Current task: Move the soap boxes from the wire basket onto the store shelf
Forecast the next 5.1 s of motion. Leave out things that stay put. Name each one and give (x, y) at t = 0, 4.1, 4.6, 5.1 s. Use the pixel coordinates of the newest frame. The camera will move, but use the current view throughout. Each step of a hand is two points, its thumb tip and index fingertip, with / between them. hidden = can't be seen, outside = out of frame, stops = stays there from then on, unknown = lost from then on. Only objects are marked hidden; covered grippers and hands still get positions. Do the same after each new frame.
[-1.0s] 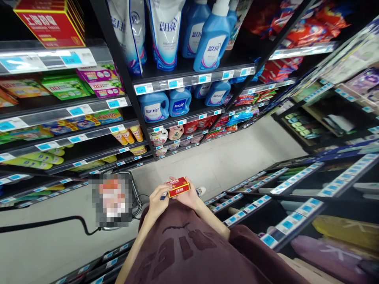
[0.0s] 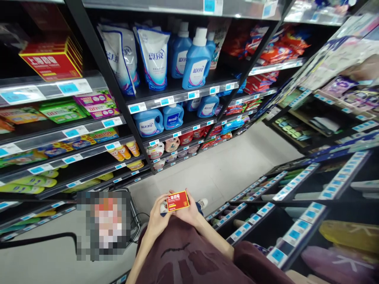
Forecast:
red soap box: (177, 201) (180, 187) (180, 195) (175, 194)
left hand: (170, 208)/(168, 198) (159, 187)/(160, 176) (173, 205)/(168, 186) (169, 204)/(165, 189)
right hand: (184, 188)/(170, 192) (186, 177)/(172, 180) (186, 184)/(172, 187) (181, 184)/(168, 188)

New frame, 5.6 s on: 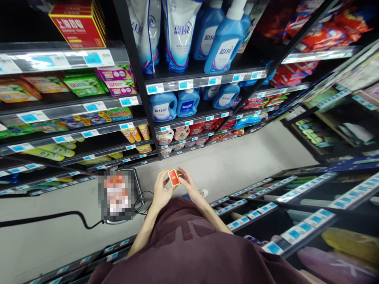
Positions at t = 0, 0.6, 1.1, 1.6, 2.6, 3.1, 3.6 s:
red soap box: (174, 177) (167, 176) (168, 177) (180, 174) (72, 83) (7, 4) outside
left hand: (176, 183)/(171, 170) (167, 184)/(158, 171) (171, 183)/(163, 171) (178, 179)/(174, 167) (70, 94)/(44, 86) outside outside
right hand: (178, 178)/(179, 169) (174, 185)/(178, 170) (172, 191)/(176, 169) (181, 177)/(179, 172) (175, 181)/(173, 174) (174, 180)/(175, 173) (174, 179)/(172, 178)

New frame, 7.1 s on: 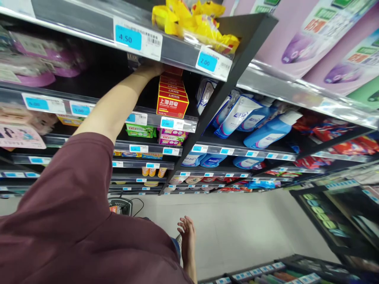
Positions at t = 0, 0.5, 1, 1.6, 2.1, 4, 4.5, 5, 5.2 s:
red soap box: hidden hidden hidden hidden hidden (100, 245) (117, 237) (167, 240) (178, 261)
right hand: (187, 220)/(185, 217) (185, 220)/(184, 217) (183, 219)/(181, 216) (188, 234)/(187, 228) (179, 231)/(180, 227) unknown

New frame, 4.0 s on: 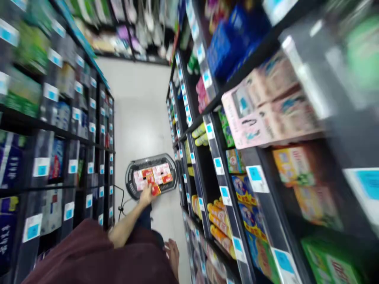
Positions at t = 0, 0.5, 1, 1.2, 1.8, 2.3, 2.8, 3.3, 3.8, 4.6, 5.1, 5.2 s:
red soap box: (154, 187) (166, 223) outside outside outside outside outside outside outside outside stops
left hand: (156, 195)/(153, 184) (166, 238)/(171, 219) outside outside outside outside outside outside outside outside outside outside

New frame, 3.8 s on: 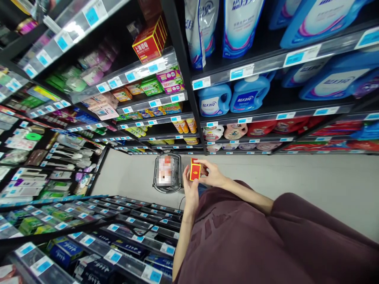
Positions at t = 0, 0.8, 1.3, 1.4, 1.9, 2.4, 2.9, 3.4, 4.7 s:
red soap box: (195, 170) (189, 170) (190, 170) (190, 170) (192, 169) (186, 170) (187, 171) (187, 170) (213, 163)
left hand: (196, 178)/(189, 166) (181, 173)/(192, 167) (182, 174)/(192, 169) (182, 174)/(192, 169) (183, 173)/(193, 169) (187, 174)/(190, 170) (199, 176)/(177, 170) (196, 175)/(174, 171) (210, 185)/(219, 180)
right hand: (195, 178)/(193, 162) (196, 177)/(192, 162) (198, 175)/(192, 162) (197, 175)/(192, 162) (198, 175)/(194, 162) (196, 177)/(191, 158) (196, 171)/(189, 167) (197, 168)/(191, 170) (210, 155)/(195, 157)

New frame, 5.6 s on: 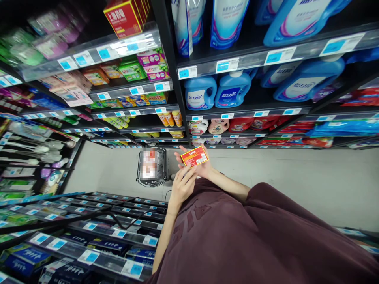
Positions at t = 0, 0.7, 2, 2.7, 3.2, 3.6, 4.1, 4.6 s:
red soap box: (195, 157) (195, 157) (181, 168) (178, 163) (177, 165) (175, 166) (147, 125) outside
left hand: (192, 178)/(200, 174) (192, 178)/(200, 174) (187, 171)/(174, 161) (169, 167)/(167, 161) (170, 168)/(166, 162) (169, 171)/(165, 165) (170, 173)/(170, 164) (182, 178)/(190, 172)
right hand: (198, 145)/(180, 147) (198, 145)/(180, 147) (179, 158)/(175, 158) (184, 158)/(182, 153) (182, 159)/(182, 156) (179, 170)/(177, 161) (158, 125)/(148, 118) (109, 7)/outside

